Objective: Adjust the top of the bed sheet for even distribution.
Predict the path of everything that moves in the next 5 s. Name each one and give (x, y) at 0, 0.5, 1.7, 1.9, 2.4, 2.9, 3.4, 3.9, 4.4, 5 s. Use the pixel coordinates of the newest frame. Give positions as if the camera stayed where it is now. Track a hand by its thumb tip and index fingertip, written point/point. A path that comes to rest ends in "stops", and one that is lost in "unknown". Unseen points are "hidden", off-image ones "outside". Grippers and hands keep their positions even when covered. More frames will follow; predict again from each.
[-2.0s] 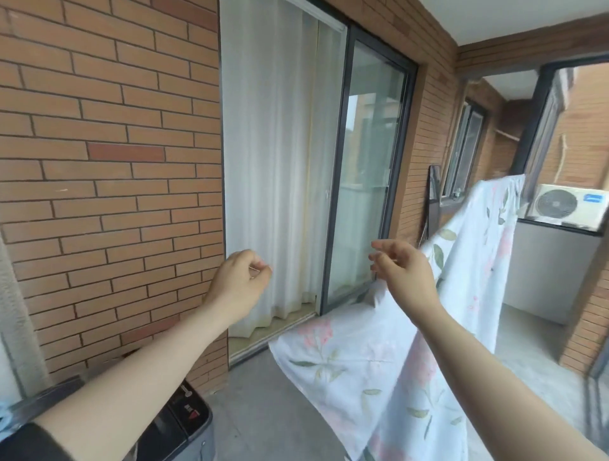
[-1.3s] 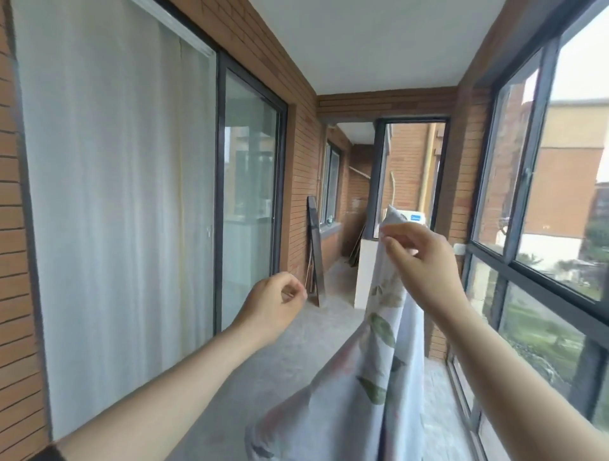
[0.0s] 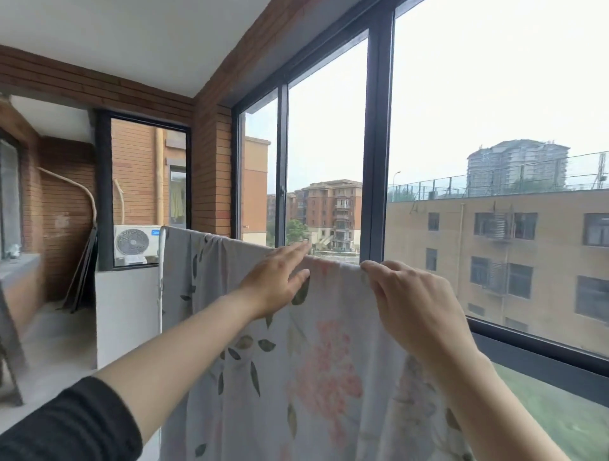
floral bed sheet: (309, 366) (304, 361) (285, 343) (283, 339) (273, 324) (270, 321) (268, 322) (264, 321) (259, 314) (251, 308)
left hand: (309, 268)/(311, 240) (296, 267)/(306, 247) (241, 257)/(251, 238) (234, 254)/(244, 236) (221, 252)/(234, 233) (208, 239)/(225, 237) (214, 239)/(217, 237) (209, 239)/(215, 235) (204, 241)/(209, 234) (201, 235)/(209, 231)
right hand: (376, 276)/(363, 273) (326, 267)/(333, 272) (277, 250)/(298, 266) (267, 245)/(295, 263) (244, 242)/(256, 256) (256, 242)/(261, 258) (236, 238)/(239, 253) (236, 235)/(237, 250) (215, 236)/(220, 248) (204, 228)/(214, 237)

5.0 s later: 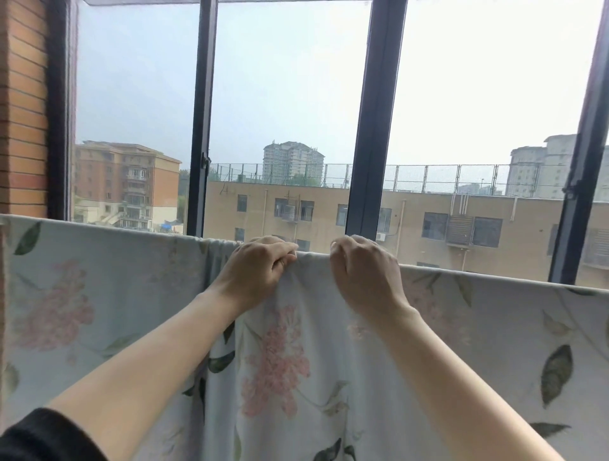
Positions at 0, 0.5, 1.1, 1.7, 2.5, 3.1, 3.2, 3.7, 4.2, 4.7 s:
floral bed sheet: (324, 361) (306, 357) (290, 351) (262, 350) (248, 336) (197, 329) (191, 328) (181, 327) (172, 323) (162, 322)
left hand: (289, 252)/(296, 243) (244, 254)/(255, 245) (228, 244)/(233, 236) (190, 243)/(199, 239) (191, 241)/(199, 235) (151, 237)/(165, 232) (144, 238)/(159, 232) (141, 243)/(149, 229) (124, 235)/(129, 225) (87, 233)/(95, 225)
right hand: (338, 243)/(338, 257) (321, 250)/(323, 270) (298, 237)/(302, 256) (299, 246)/(304, 268) (292, 241)/(295, 263) (231, 236)/(236, 259) (229, 236)/(234, 258) (211, 232)/(215, 253) (173, 233)/(182, 249) (173, 233)/(182, 249)

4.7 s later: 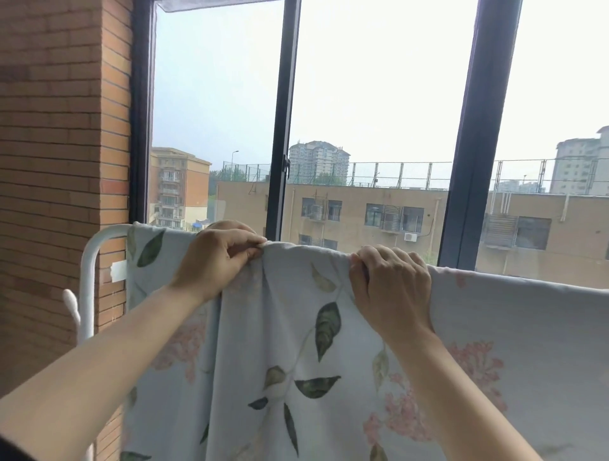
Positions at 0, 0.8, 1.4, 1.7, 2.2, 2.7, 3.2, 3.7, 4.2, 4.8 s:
floral bed sheet: (362, 361) (311, 348) (298, 346) (293, 345) (262, 340) (233, 336) (243, 336) (225, 328) (217, 328) (207, 333)
left hand: (255, 251)/(264, 242) (237, 248)/(246, 238) (217, 263)/(220, 240) (195, 261)/(194, 231) (206, 242)/(219, 230) (158, 235)/(171, 229) (192, 243)/(202, 233) (186, 239)/(195, 230) (159, 241)/(166, 221) (108, 247)/(92, 220)
right hand: (360, 253)/(363, 271) (295, 242)/(299, 263) (303, 243)/(305, 261) (301, 244)/(304, 262) (294, 242)/(300, 259) (281, 240)/(291, 260) (292, 240)/(295, 261) (217, 229)/(227, 251) (228, 231)/(235, 252) (228, 232)/(233, 253)

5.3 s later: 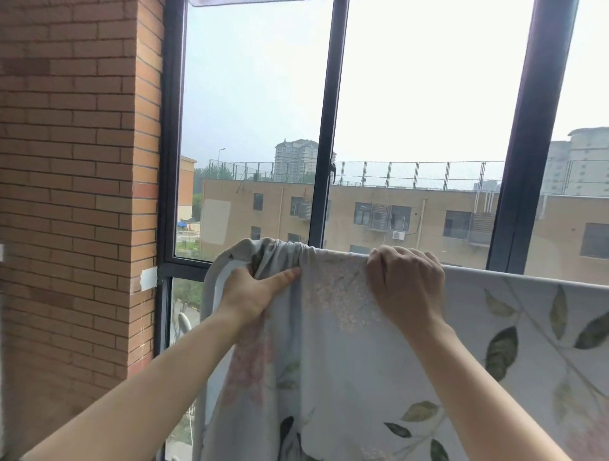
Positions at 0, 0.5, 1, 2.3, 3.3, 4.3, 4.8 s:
floral bed sheet: (400, 366) (408, 365) (403, 358) (300, 341) (190, 340) (106, 343) (86, 390)
left hand: (300, 267)/(281, 268) (305, 249)/(300, 260) (253, 235)/(235, 252) (173, 248)/(177, 242) (139, 268)/(141, 265) (142, 280)/(126, 291) (128, 272)/(136, 282)
right hand: (381, 253)/(381, 274) (381, 252)/(379, 273) (376, 252)/(376, 270) (270, 245)/(282, 255) (212, 253)/(225, 239) (134, 350)/(168, 334) (126, 341)/(116, 367)

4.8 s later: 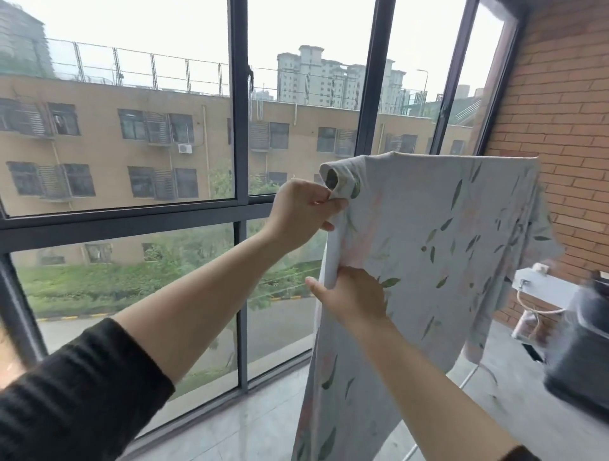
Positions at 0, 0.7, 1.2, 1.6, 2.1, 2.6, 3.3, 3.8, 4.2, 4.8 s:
floral bed sheet: (419, 280) (398, 282) (410, 268) (431, 251) (411, 253) (406, 258) (412, 281) (395, 281) (383, 283) (392, 299)
left hand: (341, 202)/(326, 213) (291, 322)/(287, 305) (329, 202)/(284, 165) (331, 195)/(329, 217) (319, 225)/(309, 239) (324, 223)/(312, 242) (322, 247)/(329, 239) (297, 164)/(296, 186) (286, 141)/(290, 143) (304, 268)/(303, 278)
right hand: (313, 275)/(334, 291) (319, 265)/(322, 281) (399, 213)/(387, 207) (396, 177)/(396, 149) (384, 173)/(381, 147) (383, 186)/(385, 149) (398, 227)/(404, 197) (387, 236)/(393, 207) (366, 210)/(377, 176) (385, 254)/(395, 219)

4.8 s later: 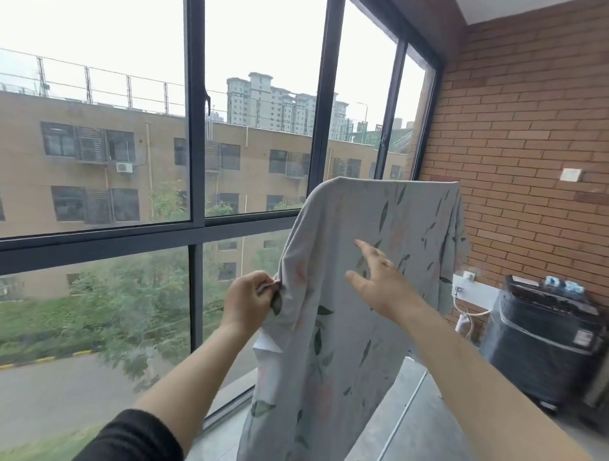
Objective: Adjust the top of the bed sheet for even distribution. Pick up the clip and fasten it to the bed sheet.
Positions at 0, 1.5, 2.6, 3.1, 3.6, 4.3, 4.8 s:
floral bed sheet: (357, 309) (410, 272) (410, 272) (410, 272) (410, 272) hidden hidden
left hand: (273, 286)/(273, 296) (549, 320)/(551, 318) (588, 294)/(586, 292) (576, 277)/(576, 276) (577, 270)/(578, 269) (561, 253)/(562, 253) (557, 256)/(558, 256)
right hand: (349, 268)/(356, 237) outside/(594, 323) outside outside/(607, 282) (606, 276)/(601, 273) (588, 262)/(586, 259) (587, 265)/(584, 263)

